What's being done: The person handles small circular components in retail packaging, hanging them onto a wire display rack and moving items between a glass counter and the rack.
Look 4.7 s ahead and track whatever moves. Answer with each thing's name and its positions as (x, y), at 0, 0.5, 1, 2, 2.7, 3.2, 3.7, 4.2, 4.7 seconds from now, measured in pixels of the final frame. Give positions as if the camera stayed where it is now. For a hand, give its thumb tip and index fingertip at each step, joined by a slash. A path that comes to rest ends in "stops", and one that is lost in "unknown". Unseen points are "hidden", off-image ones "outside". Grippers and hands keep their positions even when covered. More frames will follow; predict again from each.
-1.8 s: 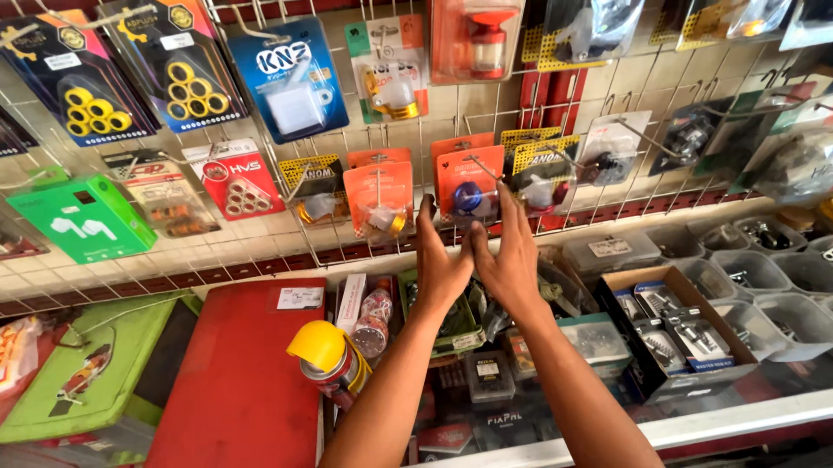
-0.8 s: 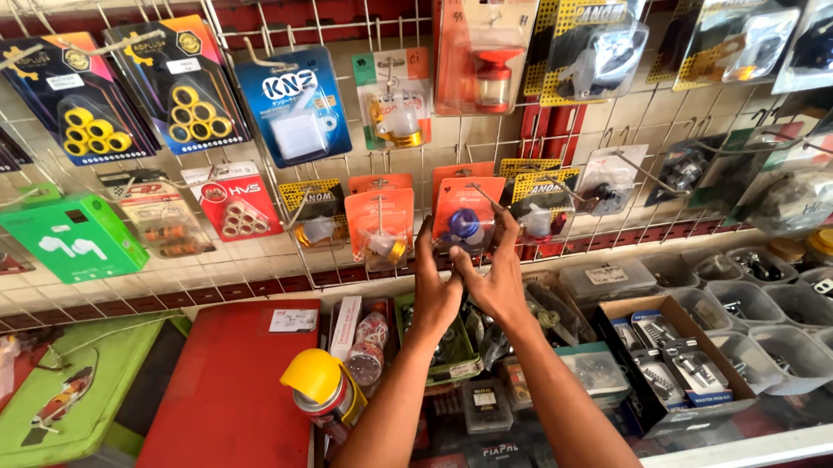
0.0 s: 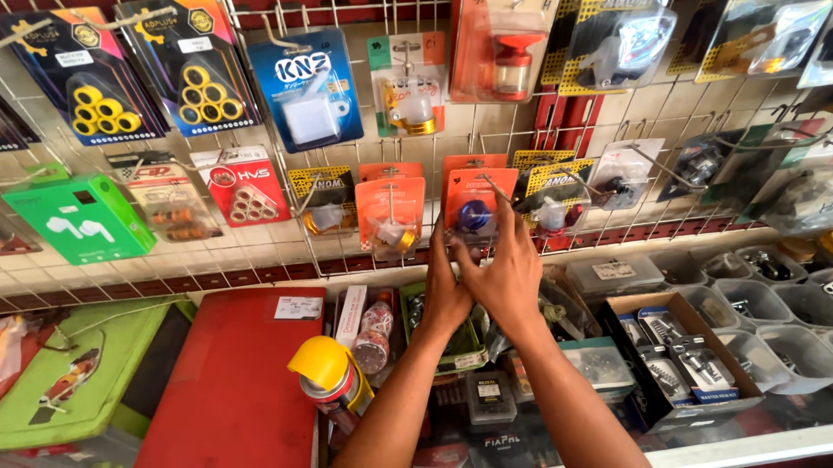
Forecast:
left hand: (478, 257)/(442, 215) (407, 342)/(390, 320) (311, 252)/(334, 201) (325, 242)/(331, 200) (309, 323)/(298, 284) outside/(543, 458) outside outside outside
right hand: (457, 243)/(501, 188) (456, 263)/(497, 222) (375, 248)/(355, 213) (376, 253)/(357, 217) (415, 325)/(422, 274) outside/(594, 445) outside outside outside

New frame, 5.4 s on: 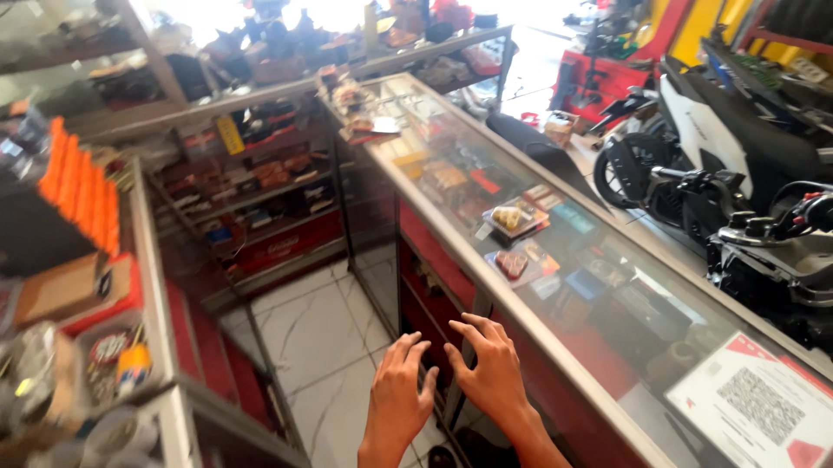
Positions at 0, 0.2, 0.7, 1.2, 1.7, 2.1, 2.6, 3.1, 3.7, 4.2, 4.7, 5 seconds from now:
dark blister pack of yellow rollers: (513, 218) (513, 218) (501, 219) (508, 226) (510, 212) (460, 213) (373, 245) (259, 334) outside outside outside hidden
left hand: (434, 370)/(424, 342) (439, 324)/(432, 300) (480, 223)/(477, 210) (504, 214)/(493, 204) (509, 207)/(499, 201) (459, 204)/(455, 204) (359, 230)/(363, 238) (243, 312)/(247, 316) outside outside unknown
right hand: (449, 347)/(455, 322) (458, 296)/(466, 276) (489, 222)/(505, 209) (507, 225)/(532, 216) (512, 214)/(529, 206) (472, 188)/(471, 184) (373, 215)/(375, 216) (244, 300)/(246, 307) outside outside outside unknown

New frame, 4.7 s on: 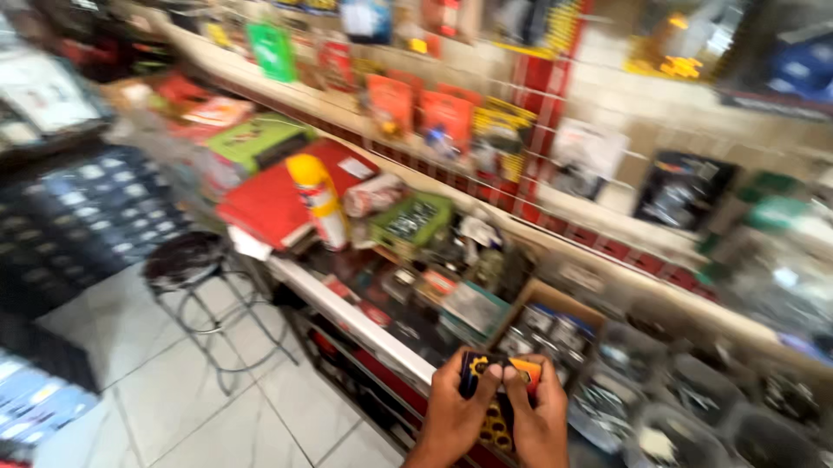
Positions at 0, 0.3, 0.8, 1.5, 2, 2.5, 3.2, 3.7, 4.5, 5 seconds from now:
dark blister pack of yellow rollers: (497, 396) (404, 368) (259, 315) (167, 247) (154, 212) (162, 172) (122, 156) (104, 118) outside outside
left hand: (498, 367)/(493, 372) (392, 338)/(390, 343) (241, 284)/(246, 290) (152, 229)/(156, 233) (143, 194)/(147, 198) (151, 154)/(154, 160) (106, 132)/(109, 138) (79, 93)/(89, 97) outside outside
right hand: (509, 368)/(512, 367) (410, 337)/(414, 338) (259, 285)/(265, 287) (167, 225)/(170, 228) (155, 192)/(157, 195) (159, 154)/(165, 158) (127, 143)/(134, 144) (107, 104)/(112, 103) outside outside

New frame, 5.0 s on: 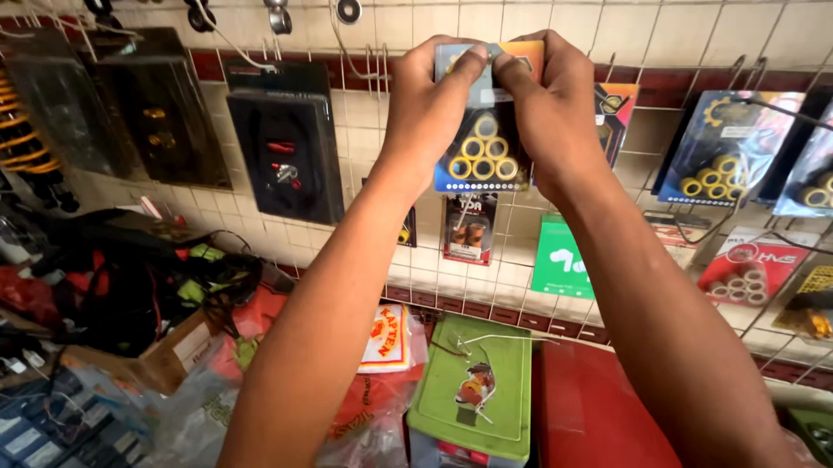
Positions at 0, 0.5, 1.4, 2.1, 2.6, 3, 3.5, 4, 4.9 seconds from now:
left hand: (480, 52)/(487, 57) (478, 72)/(475, 72) (482, 98)/(456, 66) (467, 114)/(445, 90) (469, 167)/(459, 120) (518, 262)/(530, 201) (767, 437)/(825, 372) outside unknown
right hand: (498, 58)/(500, 64) (504, 81)/(521, 56) (488, 179)/(474, 148) (491, 172)/(470, 127) (496, 193)/(481, 131) (536, 276)/(532, 213) (795, 455)/(806, 379) unknown

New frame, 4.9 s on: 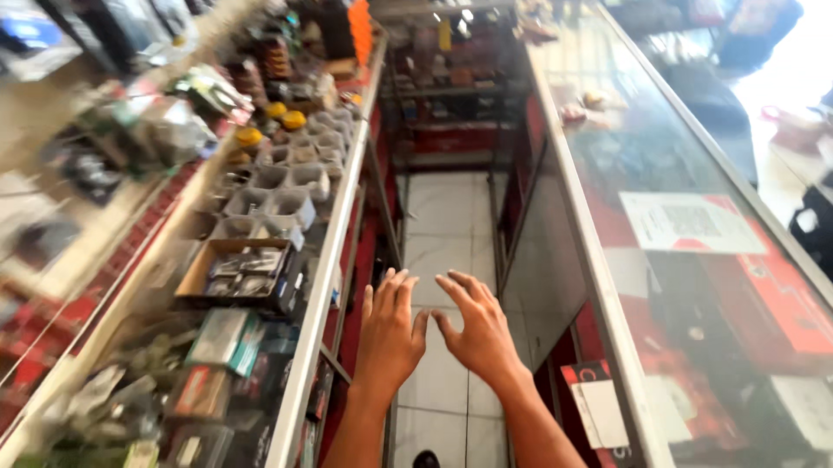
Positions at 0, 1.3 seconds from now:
left hand: (422, 318)/(412, 283) (468, 187)/(465, 174)
right hand: (438, 315)/(441, 278) (479, 174)/(483, 154)

